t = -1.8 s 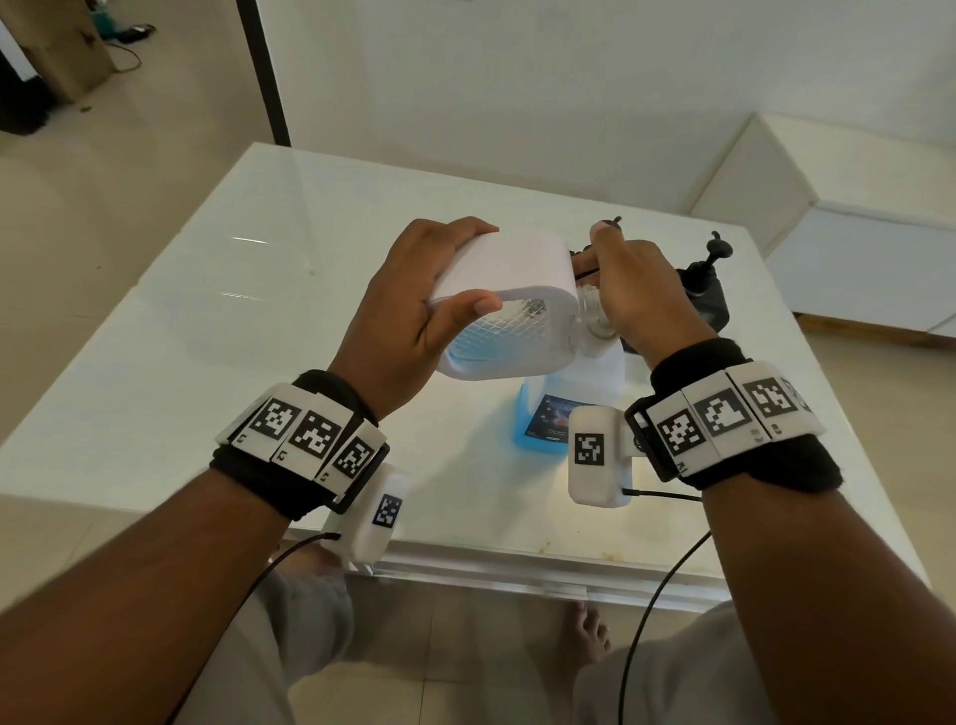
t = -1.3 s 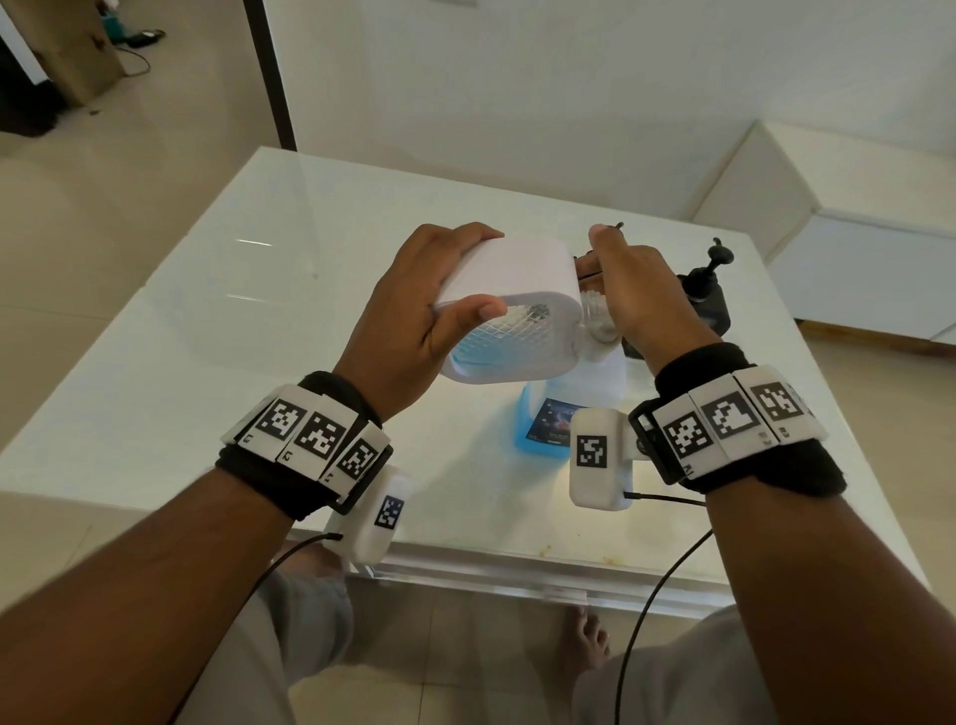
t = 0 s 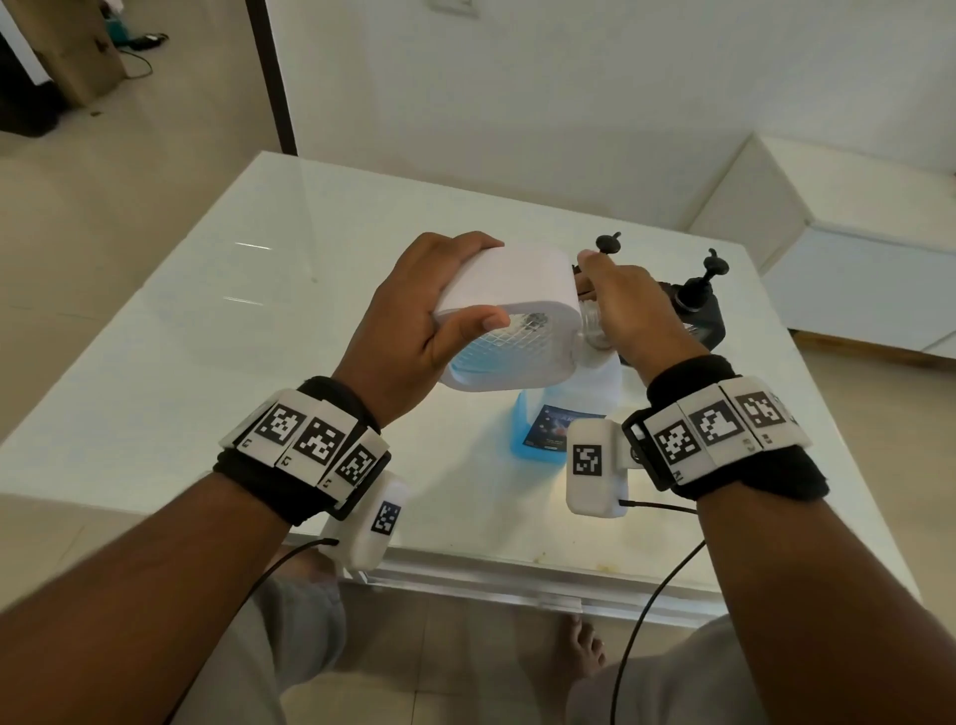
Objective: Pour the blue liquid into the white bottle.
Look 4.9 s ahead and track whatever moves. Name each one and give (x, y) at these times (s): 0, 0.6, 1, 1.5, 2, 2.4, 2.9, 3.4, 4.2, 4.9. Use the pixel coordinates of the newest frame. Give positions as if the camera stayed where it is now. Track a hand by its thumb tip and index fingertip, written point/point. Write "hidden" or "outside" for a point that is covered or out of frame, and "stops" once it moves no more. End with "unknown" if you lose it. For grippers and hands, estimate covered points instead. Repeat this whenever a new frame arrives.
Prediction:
left hand: (499, 295)/(485, 240) (500, 290)/(487, 235) (511, 317)/(482, 239) stops
right hand: (587, 250)/(563, 287) (587, 267)/(558, 293) (586, 241)/(559, 281) (586, 250)/(559, 284) (592, 263)/(565, 288) (589, 229)/(556, 278) (587, 260)/(556, 290) (605, 295)/(572, 283) (595, 270)/(561, 296) (598, 294)/(570, 287)

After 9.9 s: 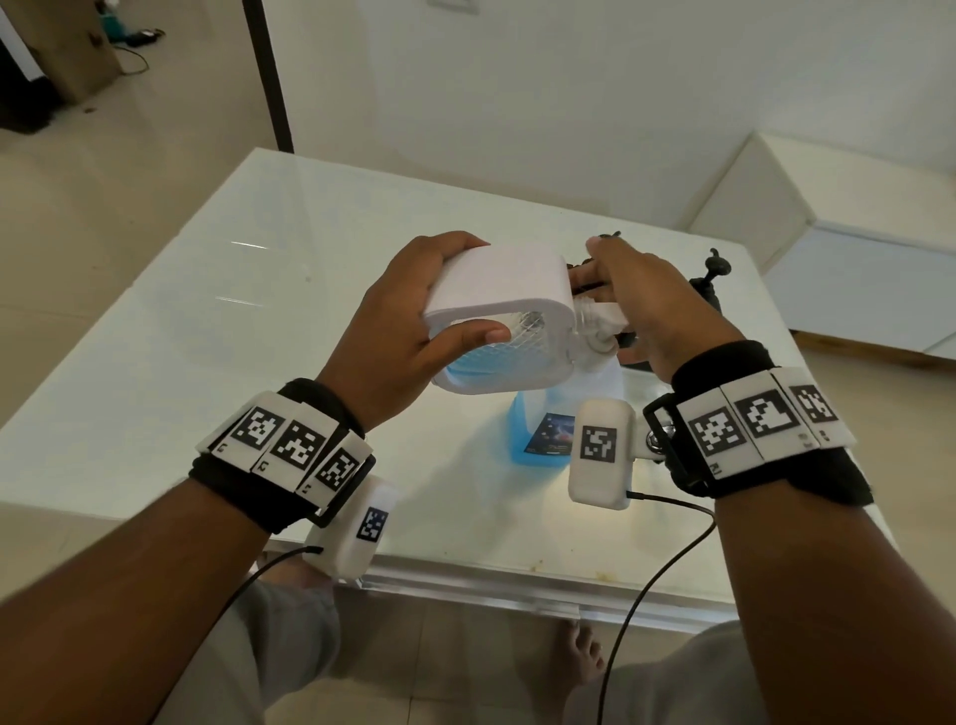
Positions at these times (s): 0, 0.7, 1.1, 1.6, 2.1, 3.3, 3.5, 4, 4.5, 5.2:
right hand: (590, 241)/(558, 285) (601, 249)/(574, 298) (609, 235)/(571, 298) (602, 254)/(575, 297) (586, 244)/(569, 287) (585, 257)/(567, 303) (590, 246)/(563, 283) (588, 266)/(575, 300) (596, 244)/(571, 277) (588, 259)/(568, 299)

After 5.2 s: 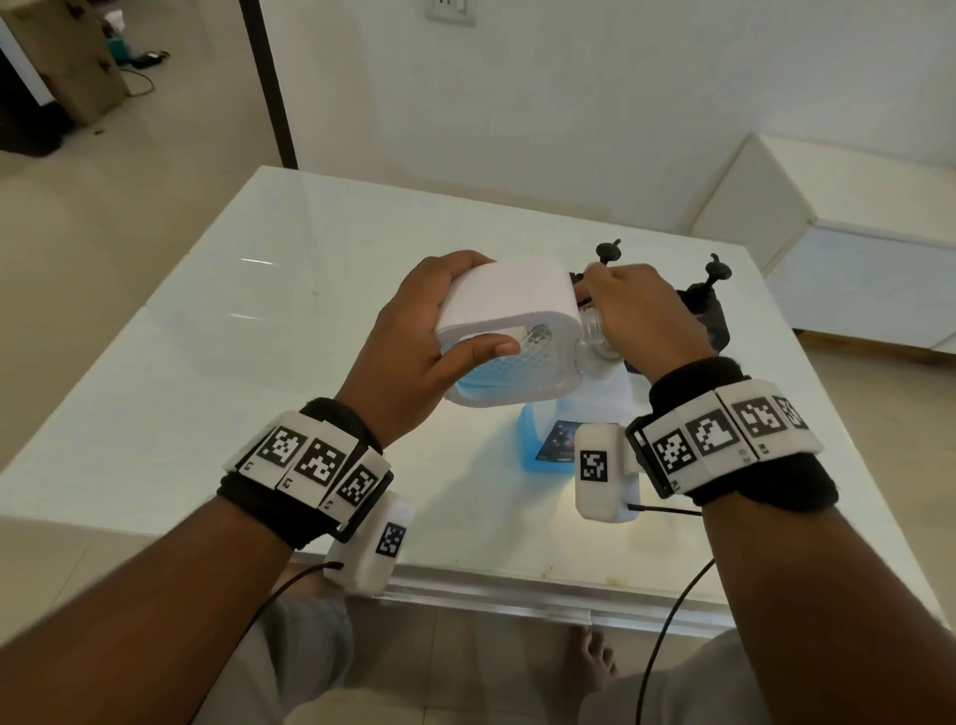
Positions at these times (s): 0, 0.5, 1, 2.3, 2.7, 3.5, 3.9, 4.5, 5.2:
right hand: (590, 268)/(572, 308) (592, 274)/(572, 303) (588, 289)/(581, 319) (604, 280)/(587, 309) (598, 259)/(564, 295) (598, 274)/(566, 305) (596, 271)/(567, 299) (599, 280)/(584, 304) (594, 257)/(577, 307)

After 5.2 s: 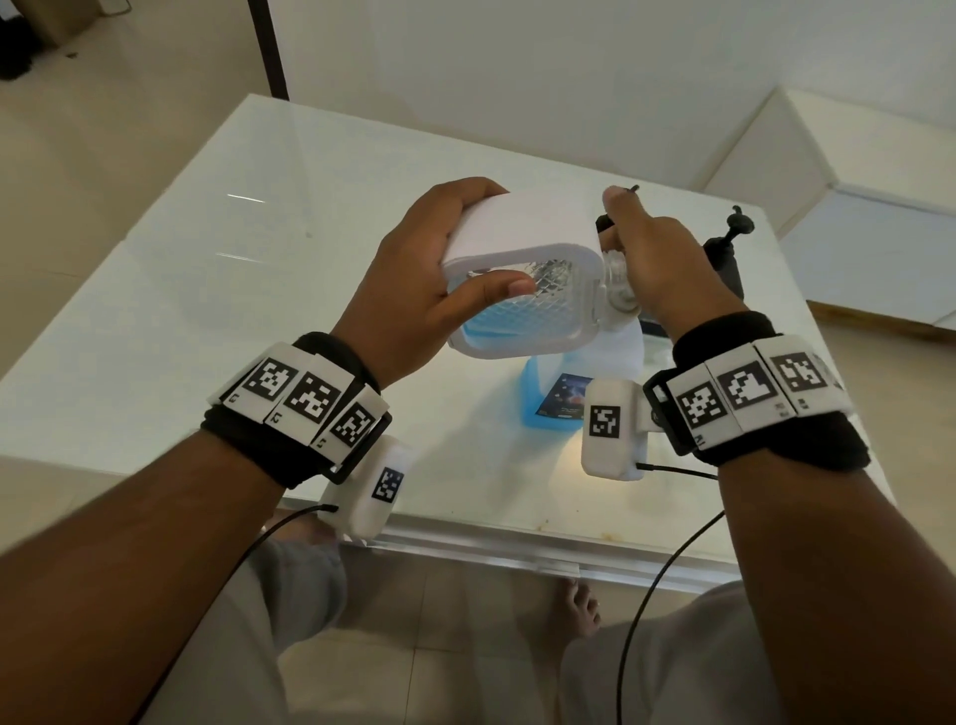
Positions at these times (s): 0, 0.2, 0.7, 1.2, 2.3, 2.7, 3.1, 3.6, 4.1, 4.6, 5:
right hand: (612, 198)/(590, 254) (603, 185)/(588, 255) (638, 176)/(582, 235) (637, 175)/(597, 229) (616, 239)/(583, 246) (616, 231)/(580, 256) (616, 239)/(581, 246) (616, 203)/(584, 234) (605, 242)/(586, 251) (617, 221)/(573, 234) (616, 211)/(580, 233)

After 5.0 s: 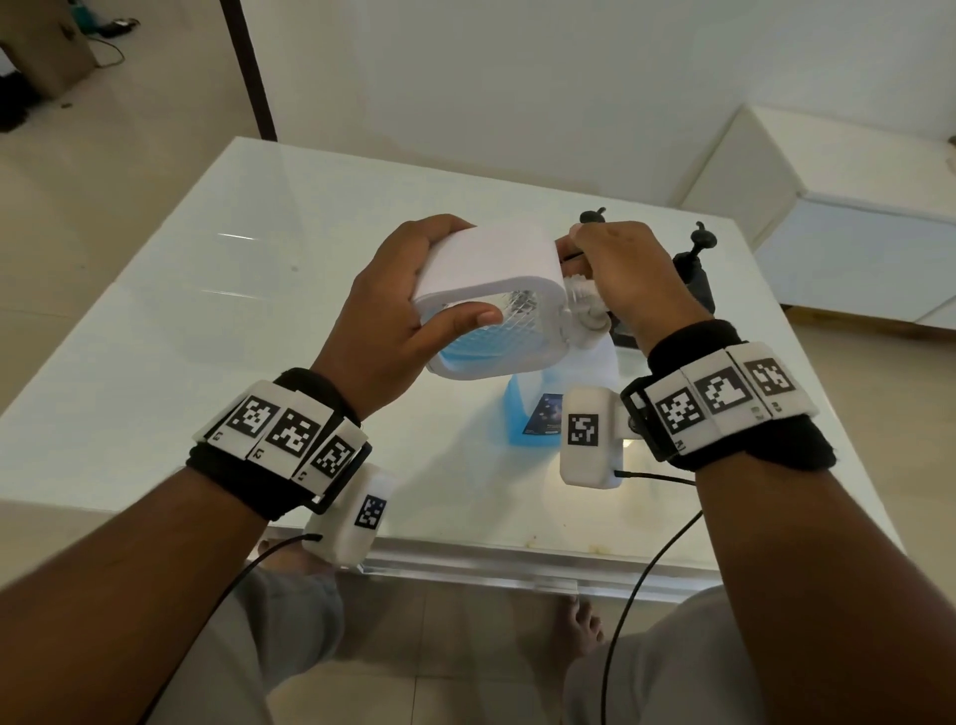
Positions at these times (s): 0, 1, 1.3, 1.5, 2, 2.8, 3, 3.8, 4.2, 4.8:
right hand: (580, 235)/(547, 258) (583, 247)/(545, 262) (579, 242)/(548, 260) (579, 216)/(548, 254) (576, 238)/(567, 282) (582, 261)/(566, 280) (579, 243)/(546, 267) (578, 230)/(548, 258) (578, 248)/(556, 277) (583, 246)/(569, 271)

